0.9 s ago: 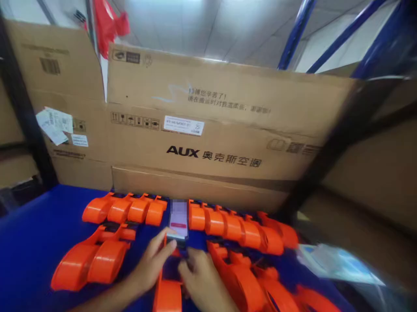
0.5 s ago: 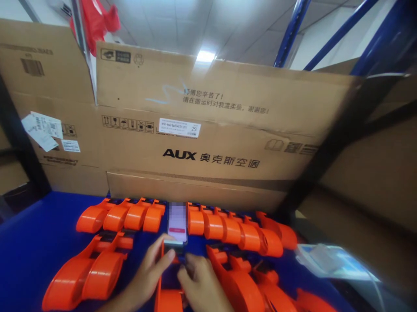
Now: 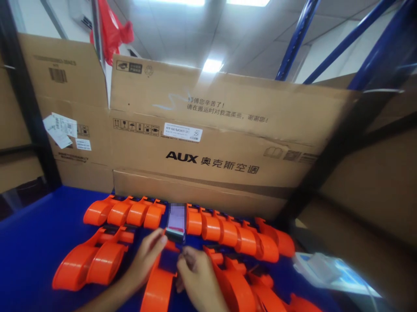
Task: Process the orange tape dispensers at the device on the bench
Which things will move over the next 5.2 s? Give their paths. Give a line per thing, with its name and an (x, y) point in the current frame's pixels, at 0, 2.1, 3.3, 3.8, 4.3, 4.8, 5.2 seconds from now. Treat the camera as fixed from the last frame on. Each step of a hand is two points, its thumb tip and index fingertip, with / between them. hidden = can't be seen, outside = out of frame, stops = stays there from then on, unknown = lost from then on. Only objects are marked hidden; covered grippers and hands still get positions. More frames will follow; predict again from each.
orange tape dispenser: (159, 283) (146, 276) (159, 305) (160, 306) (163, 295) (158, 296) (157, 296)
left hand: (165, 234)/(167, 228) (152, 228)/(150, 241) (170, 249)/(171, 248) (169, 249)/(170, 250) (169, 247)/(171, 241) (171, 251)/(173, 246) (170, 250)/(170, 245)
right hand: (181, 256)/(179, 261) (168, 272)/(164, 270) (176, 259)/(177, 239) stops

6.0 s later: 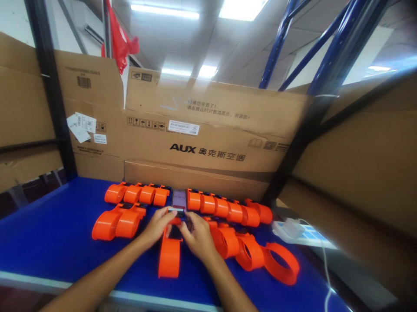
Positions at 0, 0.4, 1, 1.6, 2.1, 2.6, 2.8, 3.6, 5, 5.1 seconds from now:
orange tape dispenser: (170, 250) (166, 245) (165, 244) (159, 239) (159, 241) (163, 245) (167, 250) (158, 235) (169, 244) (167, 242)
left hand: (176, 210)/(178, 217) (172, 206)/(174, 211) (173, 207)/(174, 212) (166, 199)/(173, 214) (167, 200)/(175, 216) (172, 204)/(176, 211) (176, 207)/(179, 211) (163, 195)/(164, 206) (177, 211)/(177, 206) (174, 209)/(175, 206)
right hand: (186, 220)/(182, 214) (189, 218)/(186, 220) (193, 223)/(189, 215) (177, 238)/(171, 238) (170, 244)/(166, 242) (181, 225)/(174, 225) (181, 218)/(180, 206) (179, 222)/(175, 216) (186, 208)/(186, 208) (188, 207)/(188, 208)

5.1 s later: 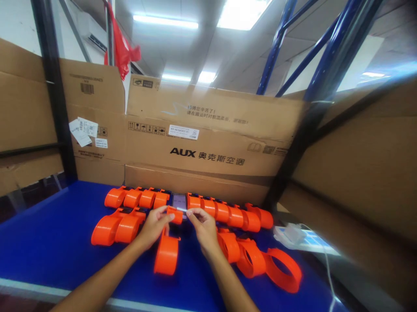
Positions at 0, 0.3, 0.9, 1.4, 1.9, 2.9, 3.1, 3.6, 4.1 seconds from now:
orange tape dispenser: (167, 248) (162, 246) (157, 238) (170, 232) (182, 238) (148, 233) (147, 233) (150, 244) (140, 245)
orange tape dispenser: (129, 227) (129, 227) (129, 227) (129, 227) (129, 227) (132, 221) (128, 213) (159, 201) (161, 205)
small metal blade: (182, 210) (185, 209) (183, 218) (179, 218) stops
left hand: (174, 214)/(174, 211) (169, 210)/(169, 211) (163, 205)/(161, 210) (165, 203)/(165, 205) (170, 207)/(176, 209) (139, 213)/(140, 216) (138, 206)/(138, 208) (169, 203)/(170, 198) (171, 203)/(172, 199)
right hand: (188, 212)/(188, 212) (192, 211)/(192, 212) (187, 221)/(183, 222) (184, 223)/(182, 211) (175, 265)/(179, 224) (142, 248)/(145, 230) (141, 250)/(146, 228) (170, 217)/(163, 217) (150, 229)/(145, 225)

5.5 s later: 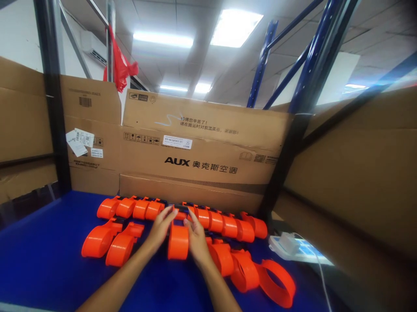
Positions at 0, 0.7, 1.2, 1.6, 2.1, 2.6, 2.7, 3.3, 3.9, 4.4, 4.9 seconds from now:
orange tape dispenser: (179, 237) (169, 240) (162, 242) (169, 251) (170, 255) (171, 253) (172, 253) (156, 252) (160, 247) (168, 256) (170, 259)
right hand: (184, 218)/(186, 206) (172, 255)/(172, 245) (174, 253)/(171, 244) (180, 226)/(179, 232) (182, 229)/(182, 237) (184, 228)/(182, 238) (184, 228)/(182, 238) (184, 233)/(184, 237) (185, 250)/(184, 247) (181, 228)/(183, 217) (182, 230)/(180, 217)

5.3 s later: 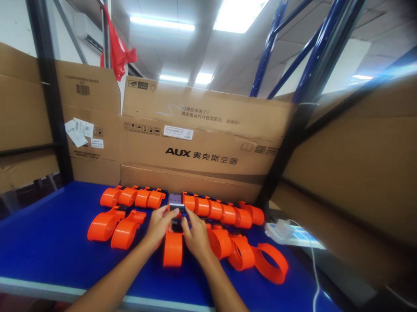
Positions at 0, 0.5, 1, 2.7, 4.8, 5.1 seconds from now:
orange tape dispenser: (173, 244) (174, 242) (175, 242) (168, 240) hidden (163, 230)
left hand: (178, 209)/(178, 210) (176, 208)/(178, 207) (178, 209)/(179, 211) (170, 202)/(169, 212) unknown
right hand: (184, 217)/(180, 207) (183, 216)/(182, 204) (185, 223)/(181, 205) (186, 218)/(184, 216) (175, 228)/(173, 225) (176, 225)/(174, 224)

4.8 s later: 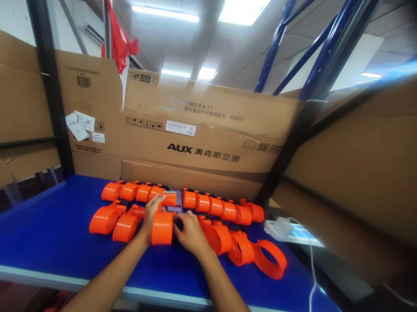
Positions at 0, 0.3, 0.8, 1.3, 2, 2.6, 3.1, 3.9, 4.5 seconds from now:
orange tape dispenser: hidden (165, 225) (166, 226) (171, 238) (163, 236) (161, 235) (158, 225) (164, 223) (179, 209)
small metal blade: hidden hidden hidden (182, 202) (186, 201) (190, 202) (178, 223) hidden hidden
right hand: (176, 223)/(174, 220) (177, 220)/(175, 219) (179, 215)/(178, 216) (187, 205)/(185, 201) (192, 205)/(190, 205) (197, 205)/(195, 205) (182, 223)/(180, 224) (182, 214)/(178, 206) (174, 224)/(185, 197)

